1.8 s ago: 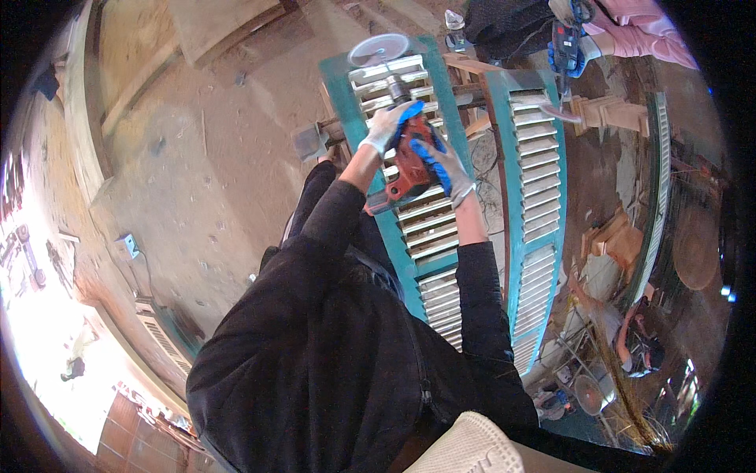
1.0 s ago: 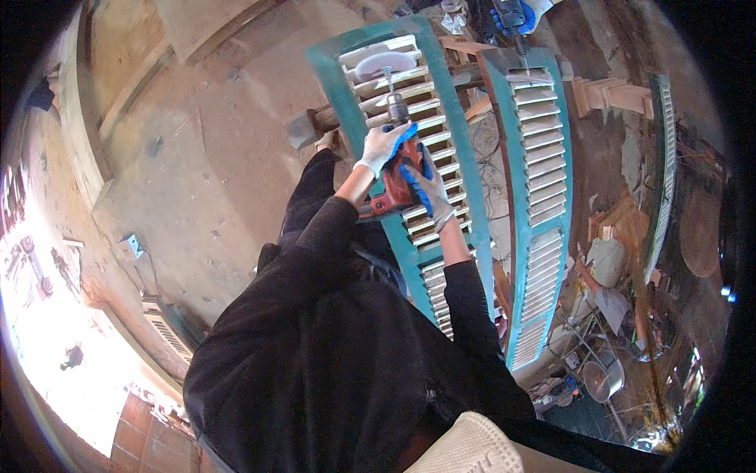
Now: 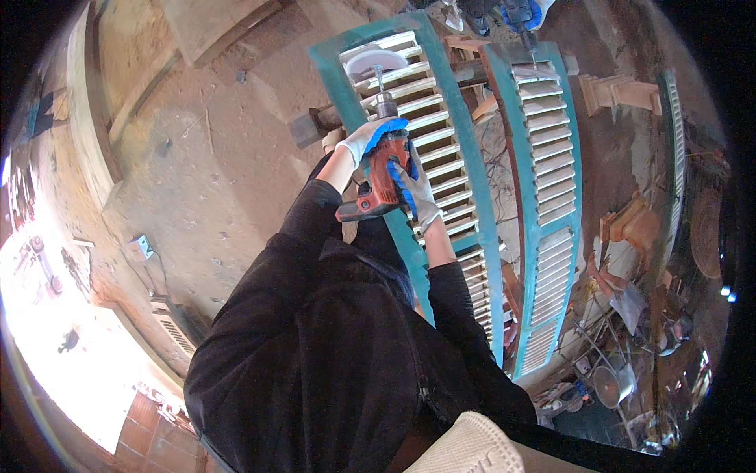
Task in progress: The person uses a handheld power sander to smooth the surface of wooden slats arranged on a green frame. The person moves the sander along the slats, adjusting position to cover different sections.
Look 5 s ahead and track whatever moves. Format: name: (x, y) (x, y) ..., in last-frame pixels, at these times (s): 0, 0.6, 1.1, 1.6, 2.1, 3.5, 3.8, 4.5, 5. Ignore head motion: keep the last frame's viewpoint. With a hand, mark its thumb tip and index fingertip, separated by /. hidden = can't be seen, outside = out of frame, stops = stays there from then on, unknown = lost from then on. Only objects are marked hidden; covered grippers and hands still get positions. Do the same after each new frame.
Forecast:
red power drill with sanding disc: (389, 162) (380, 164) (401, 160) (437, 149) (448, 152) (420, 157) (421, 156) (394, 159) (433, 148)
left hand: (398, 121)/(405, 124) (385, 130)/(392, 127) (396, 122)/(406, 124) (438, 101)/(444, 110) (451, 106)/(458, 111) (416, 115)/(419, 114) (429, 120)/(427, 121) (395, 118)/(398, 118) (435, 106)/(439, 107)
right hand: (391, 165)/(408, 143) (380, 178)/(404, 149) (401, 173)/(422, 143) (442, 150)/(450, 129) (453, 155)/(462, 133) (415, 162)/(430, 135) (423, 165)/(442, 139) (399, 167)/(413, 137) (434, 152)/(451, 127)

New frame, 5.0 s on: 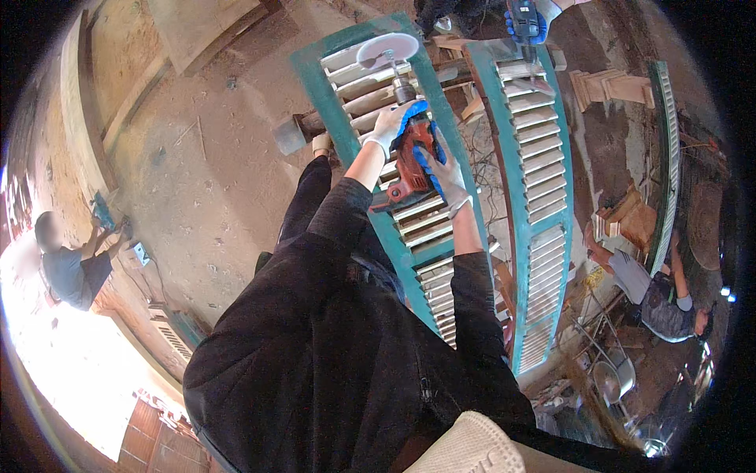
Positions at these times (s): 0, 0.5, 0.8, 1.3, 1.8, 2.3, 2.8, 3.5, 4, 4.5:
red power drill with sanding disc: (413, 149) (371, 164) (375, 162) (398, 145) (386, 163) (368, 174) (325, 170) (397, 151) (375, 159) (379, 163)
left hand: (414, 106)/(419, 107) (379, 118)/(383, 121) (379, 120)/(383, 121) (394, 110)/(394, 117) (403, 110)/(392, 118) (371, 110)/(385, 112) (304, 121)/(343, 124) (409, 107)/(412, 113) (385, 119)/(386, 124) (392, 118)/(395, 126)
right hand: (414, 153)/(431, 126) (381, 165)/(395, 140) (378, 164)/(393, 140) (392, 153)/(403, 130) (398, 180)/(395, 156) (413, 197)/(391, 172) (347, 252)/(374, 194) (409, 176)/(410, 162) (390, 179)/(391, 170) (399, 179)/(398, 170)

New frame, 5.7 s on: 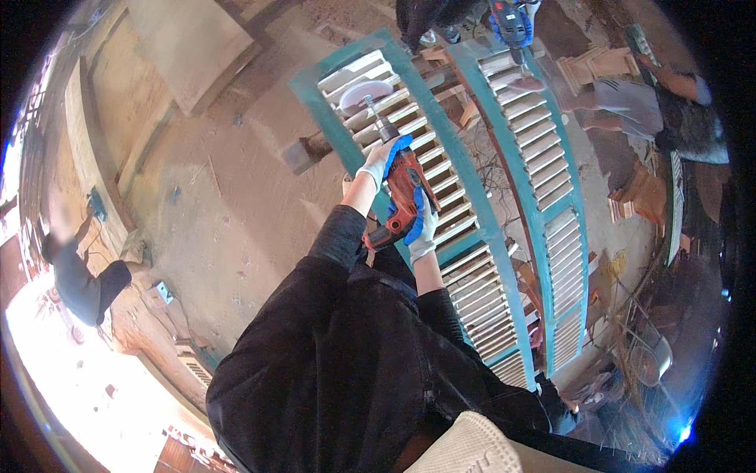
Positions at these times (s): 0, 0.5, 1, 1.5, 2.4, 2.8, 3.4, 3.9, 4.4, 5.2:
red power drill with sanding disc: (403, 177) (422, 173) (395, 166) (394, 187) (402, 178) (391, 183) (424, 172) (427, 162) (419, 168) (404, 184)
left hand: (410, 137)/(408, 144) (420, 128)/(420, 134) (396, 121)/(394, 127) (400, 145)/(398, 149) (400, 134)/(401, 141) (388, 141)/(389, 144) (420, 132)/(417, 139) (435, 118)/(439, 125) (420, 125)/(425, 132) (414, 138)/(411, 144)
right hand: (422, 193)/(420, 185) (443, 180)/(436, 174) (417, 179)/(412, 170) (413, 201)/(410, 195) (425, 194)/(420, 184) (412, 198)/(410, 191) (435, 191)/(430, 180) (454, 177)/(442, 168) (442, 183)/(433, 177) (428, 194)/(418, 184)

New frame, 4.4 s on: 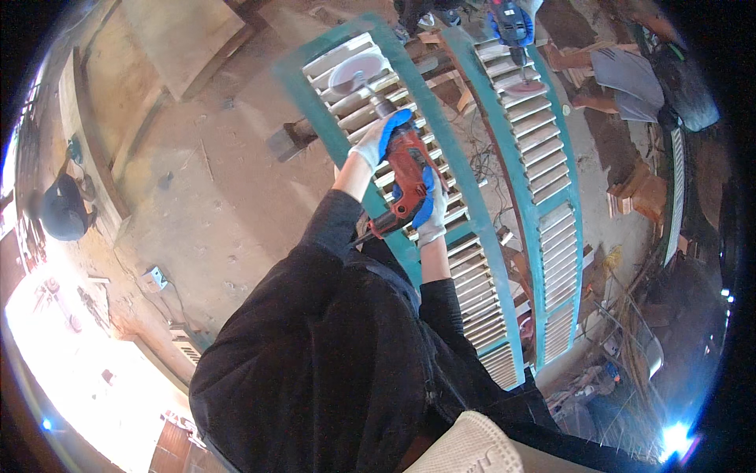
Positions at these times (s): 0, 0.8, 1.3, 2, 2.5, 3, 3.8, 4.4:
red power drill with sanding disc: (404, 157) (389, 173) (401, 172) (398, 185) (385, 185) (392, 187) (402, 175) (392, 185)
left hand: (406, 113)/(411, 120) (400, 126)/(398, 132) (408, 130)/(413, 134) (399, 146)/(400, 152) (392, 145)/(394, 151) (400, 143)/(400, 150) (415, 135)/(416, 142) (399, 139)/(400, 145)
right hand: (428, 173)/(420, 166) (413, 184)/(403, 173) (421, 188)/(415, 177) (414, 202)/(405, 192) (400, 206)/(396, 194) (415, 199)/(408, 188) (436, 188)/(424, 180) (416, 195)/(408, 186)

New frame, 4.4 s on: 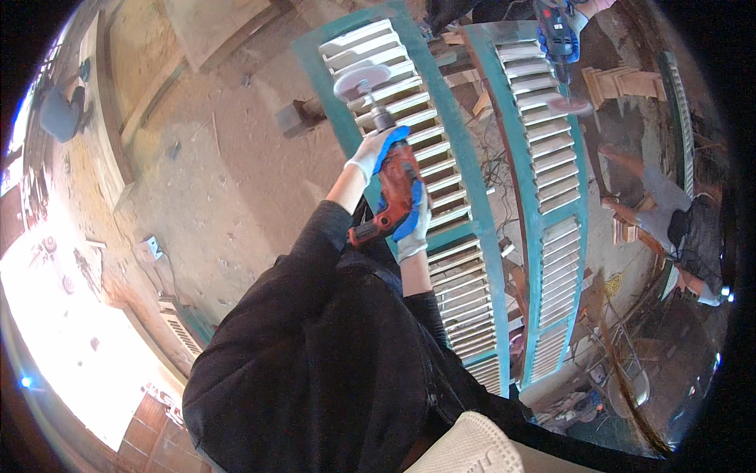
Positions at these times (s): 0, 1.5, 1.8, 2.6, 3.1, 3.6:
red power drill with sanding disc: (397, 173) (414, 166) (418, 165) (415, 170) (399, 172) (426, 182)
left hand: (410, 126)/(411, 133) (419, 120)/(420, 129) (429, 124)/(425, 132) (424, 128)/(423, 136) (396, 137)/(406, 141) (426, 156)/(426, 151)
right hand: (421, 185)/(414, 176) (435, 180)/(429, 172) (435, 185)/(428, 176) (434, 192)/(432, 180) (424, 189)/(411, 177) (417, 194)/(428, 166)

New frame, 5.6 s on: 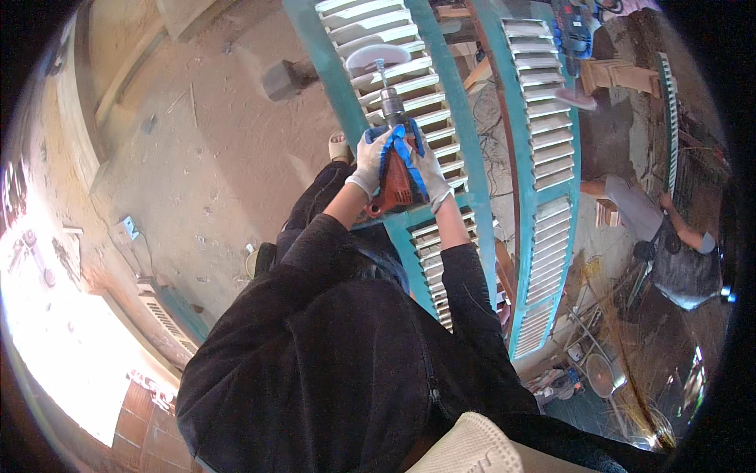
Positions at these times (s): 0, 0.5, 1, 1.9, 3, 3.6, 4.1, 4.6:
red power drill with sanding disc: (396, 166) (424, 154) (413, 159) (391, 163) (408, 157) (413, 149) (393, 157) (442, 139)
left hand: (398, 127)/(394, 129) (421, 115)/(414, 119) (413, 118)/(406, 121) (392, 122)/(386, 126) (407, 118)/(398, 123) (406, 113)/(399, 113) (389, 122)/(381, 123) (442, 102)/(433, 103)
right hand: (402, 142)/(410, 125) (430, 129)/(428, 115) (421, 133)/(419, 117) (398, 140)/(408, 121) (415, 133)/(420, 118) (417, 127)/(427, 103) (400, 138)/(410, 109) (448, 119)/(457, 102)

